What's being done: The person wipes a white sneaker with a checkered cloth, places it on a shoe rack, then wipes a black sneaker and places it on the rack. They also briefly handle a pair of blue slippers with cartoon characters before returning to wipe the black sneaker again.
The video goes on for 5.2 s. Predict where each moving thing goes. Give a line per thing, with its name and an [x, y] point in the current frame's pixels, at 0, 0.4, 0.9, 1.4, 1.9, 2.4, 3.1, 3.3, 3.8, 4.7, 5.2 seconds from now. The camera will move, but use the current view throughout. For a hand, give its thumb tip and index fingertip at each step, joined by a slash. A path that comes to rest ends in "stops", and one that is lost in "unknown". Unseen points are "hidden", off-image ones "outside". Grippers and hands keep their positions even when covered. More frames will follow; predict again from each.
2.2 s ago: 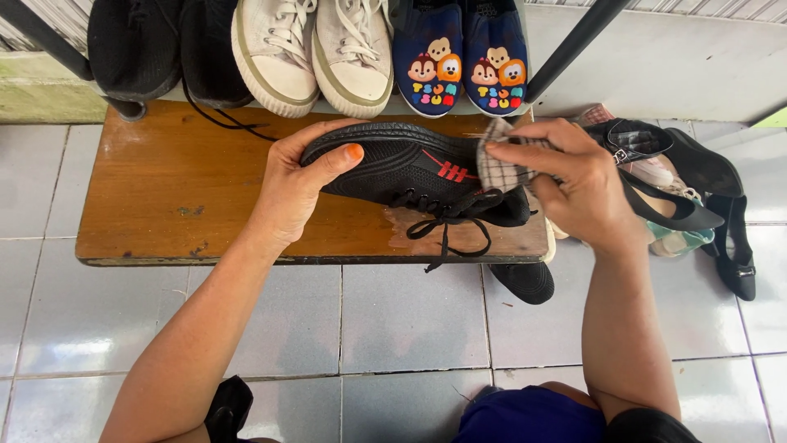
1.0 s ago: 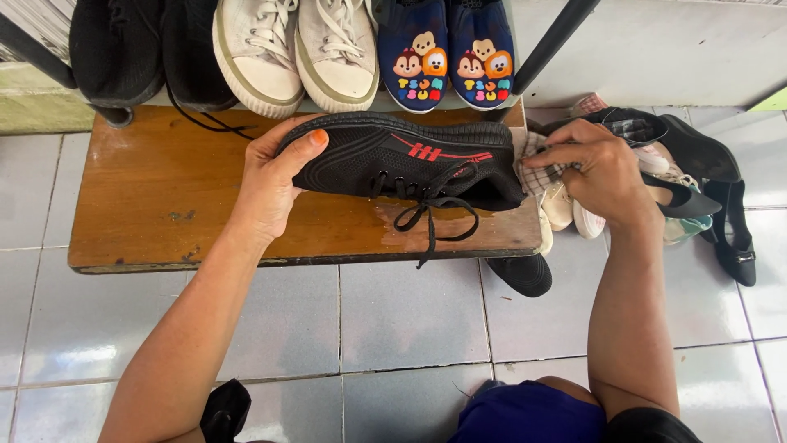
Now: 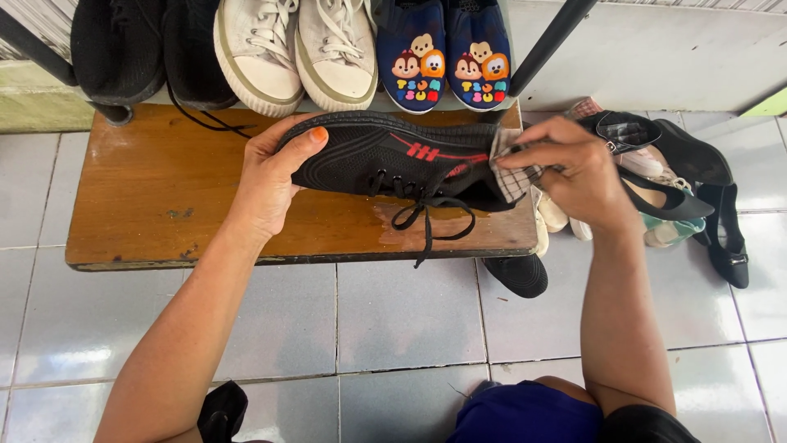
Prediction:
black sneaker with red markings: [401, 159] [401, 161] [401, 166] [398, 157] [398, 158] [398, 158] [405, 181] [408, 182] [408, 180] [442, 175] [423, 197]
checkered cloth: [514, 165] [496, 150] [528, 156] [533, 149] [543, 152] [521, 151] [480, 169] [518, 162] [549, 162] [588, 133] [506, 124]
left hand: [323, 133]/[326, 122] [325, 139]/[326, 120] [338, 142]/[334, 119] [322, 132]/[322, 120] [312, 134]/[317, 119] [315, 132]/[320, 118] [366, 168]/[362, 130] [364, 179]/[367, 138] [358, 184]/[358, 140] [309, 137]/[323, 114] [324, 156]/[350, 147]
right hand: [552, 166]/[504, 160] [532, 160]/[495, 136] [567, 169]/[523, 151] [559, 166]/[527, 141] [567, 164]/[531, 144] [561, 160]/[522, 141] [514, 178]/[466, 164] [560, 164]/[509, 148] [589, 175]/[532, 156] [586, 133]/[589, 82] [550, 150]/[518, 110]

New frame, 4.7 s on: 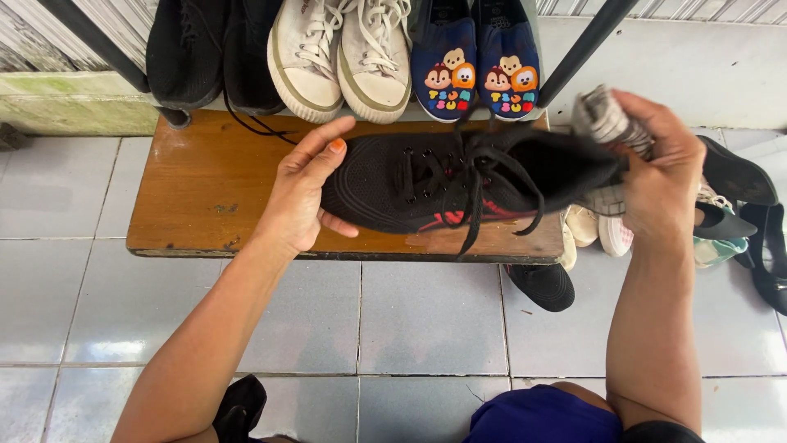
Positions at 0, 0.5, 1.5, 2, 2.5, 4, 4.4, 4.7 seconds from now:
black sneaker with red markings: [465, 181] [446, 201] [425, 171] [421, 175] [410, 177] [420, 186] [426, 156] [349, 122]
checkered cloth: [610, 145] [528, 134] [465, 186] [575, 161] [551, 165] [533, 185] [533, 183] [476, 154]
left hand: [343, 141]/[355, 122] [355, 160]/[378, 153] [390, 189]/[382, 134] [360, 176]/[352, 132] [343, 186]/[341, 146] [478, 219]/[485, 197] [447, 156]/[415, 157] [325, 100]/[285, 134]
right hand: [607, 145]/[611, 97] [570, 159]/[540, 120] [438, 210]/[432, 206] [617, 175]/[553, 170] [575, 163]/[539, 172] [542, 201]/[525, 179] [523, 194]/[521, 192] [475, 164]/[461, 165]

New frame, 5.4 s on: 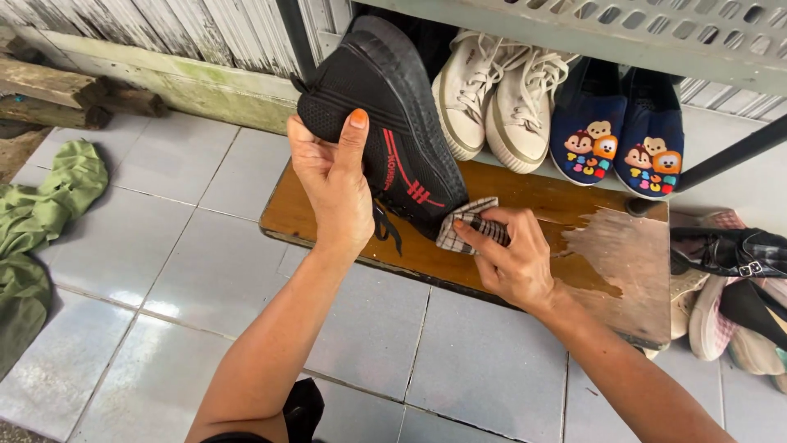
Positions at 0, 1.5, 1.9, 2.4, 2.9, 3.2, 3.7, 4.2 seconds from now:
black sneaker with red markings: [391, 133] [387, 168] [364, 186] [363, 205] [361, 210] [379, 224] [401, 217] [377, 243]
checkered cloth: [473, 228] [467, 231] [461, 233] [468, 227] [444, 239] [464, 227] [486, 213] [502, 227]
left hand: [358, 111]/[337, 128] [351, 134]/[331, 139] [332, 156]/[300, 157] [352, 187]/[325, 174] [377, 230]/[377, 186] [384, 217]/[398, 191] [394, 239]/[405, 183] [368, 241]/[396, 181]
right hand: [485, 236]/[459, 230] [470, 244]/[441, 255] [473, 238]/[444, 256] [490, 228]/[456, 243] [473, 244]/[429, 256] [496, 232]/[453, 236] [509, 214]/[473, 217] [518, 234]/[497, 234]

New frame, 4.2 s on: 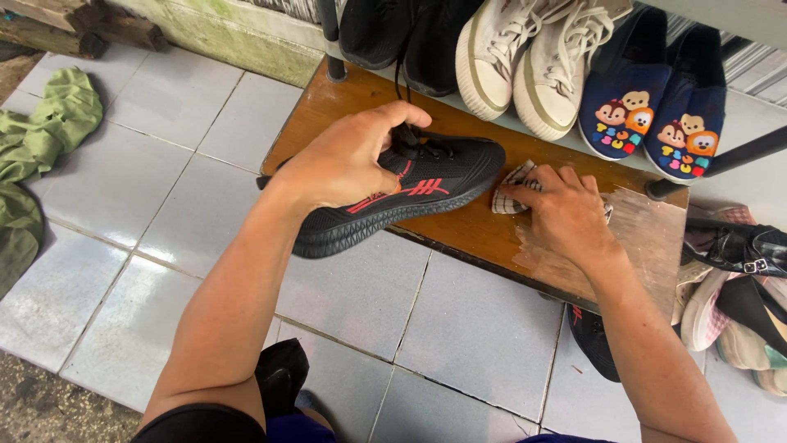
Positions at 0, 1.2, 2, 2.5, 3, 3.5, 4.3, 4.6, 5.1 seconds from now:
black sneaker with red markings: [396, 191] [633, 98] [759, 50] outside outside outside outside stops
checkered cloth: [521, 191] [562, 223] stops
black sneaker with red markings: [593, 341] [593, 341] [593, 341] [593, 341] [593, 341] [593, 341] [593, 341] [579, 336] [632, 337]
left hand: [387, 187]/[422, 127] [569, 128]/outside [678, 75]/outside outside outside outside [682, 306]/[707, 299] [669, 312]/[685, 306] [646, 307]/[650, 284]
right hand: [535, 200]/[513, 199] [727, 210]/[741, 116] [747, 243]/[773, 151] outside outside outside [635, 324]/[649, 307] [562, 344]/[597, 317] [629, 340]/[643, 329]

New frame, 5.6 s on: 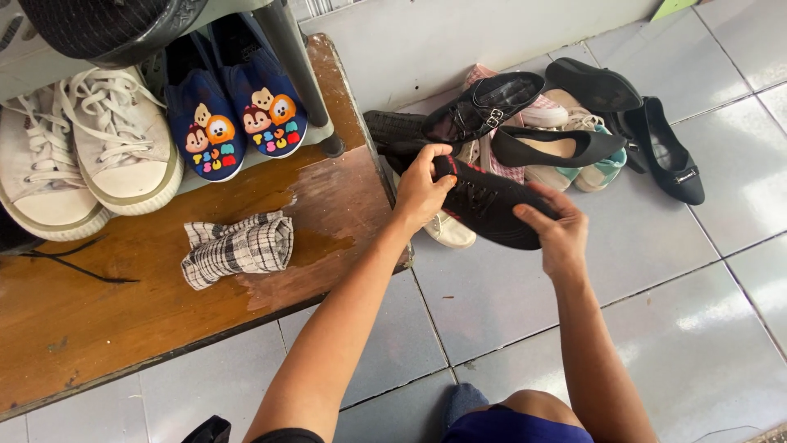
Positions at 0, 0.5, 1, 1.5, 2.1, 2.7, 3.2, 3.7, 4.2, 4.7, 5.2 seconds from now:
checkered cloth: [239, 249] [239, 249] [239, 249] [239, 249] [237, 228] [82, 213] [84, 221] [106, 203] [157, 164] [148, 186] [134, 222]
black sneaker with red markings: [477, 201] [530, 165] [323, 221] outside [42, 265] [34, 256] [55, 255] [79, 245] [36, 275] [27, 278] [34, 273]
left hand: [454, 179]/[450, 150] [460, 147]/[473, 99] [284, 226]/[267, 139] [6, 314]/outside [48, 256]/[16, 248] [76, 248]/[35, 249] [99, 257]/[42, 242] [115, 248]/[68, 236] [99, 261]/[39, 231] [83, 254]/[42, 243] [80, 255]/[43, 247]
right hand: [509, 209]/[529, 184] [655, 162]/[668, 131] [460, 141]/[467, 106] [140, 161]/[125, 145] [262, 239]/[217, 227] [113, 250]/[49, 268] [121, 236]/[65, 255] [138, 218]/[85, 228] [178, 178]/[146, 185] [147, 203]/[117, 212] [126, 248]/[98, 255]

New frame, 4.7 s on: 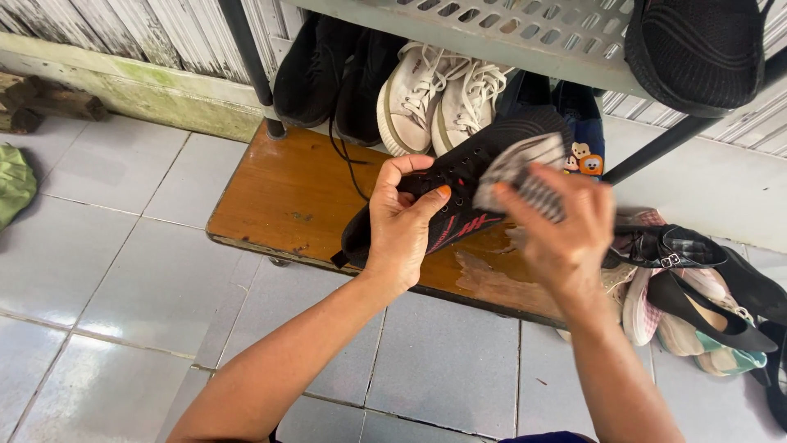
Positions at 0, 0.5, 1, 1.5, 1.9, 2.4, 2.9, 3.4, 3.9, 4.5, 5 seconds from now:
checkered cloth: [524, 176] [515, 196] [571, 172] [540, 189] [567, 174] [546, 185] [534, 187] [566, 174] [533, 187] [586, 204] [541, 209]
black sneaker with red markings: [450, 190] [459, 189] [460, 193] [453, 173] [458, 183] [459, 180] [456, 187] [450, 176] [446, 166] [450, 223] [435, 190]
left hand: [450, 191]/[431, 166] [448, 190]/[430, 169] [448, 192]/[430, 171] [434, 166]/[411, 149] [443, 179]/[424, 164] [444, 178]/[426, 165] [453, 187]/[435, 171] [425, 165]/[414, 158] [416, 164]/[404, 152] [436, 179]/[436, 165] [458, 223]/[493, 174]
right hand: [527, 188]/[511, 182] [504, 209]/[501, 204] [575, 191]/[549, 185] [550, 206]/[516, 198] [578, 199]/[545, 184] [559, 209]/[521, 194] [555, 211]/[513, 193] [577, 195]/[544, 185] [542, 206]/[510, 202] [593, 217]/[568, 224] [551, 228]/[527, 224]

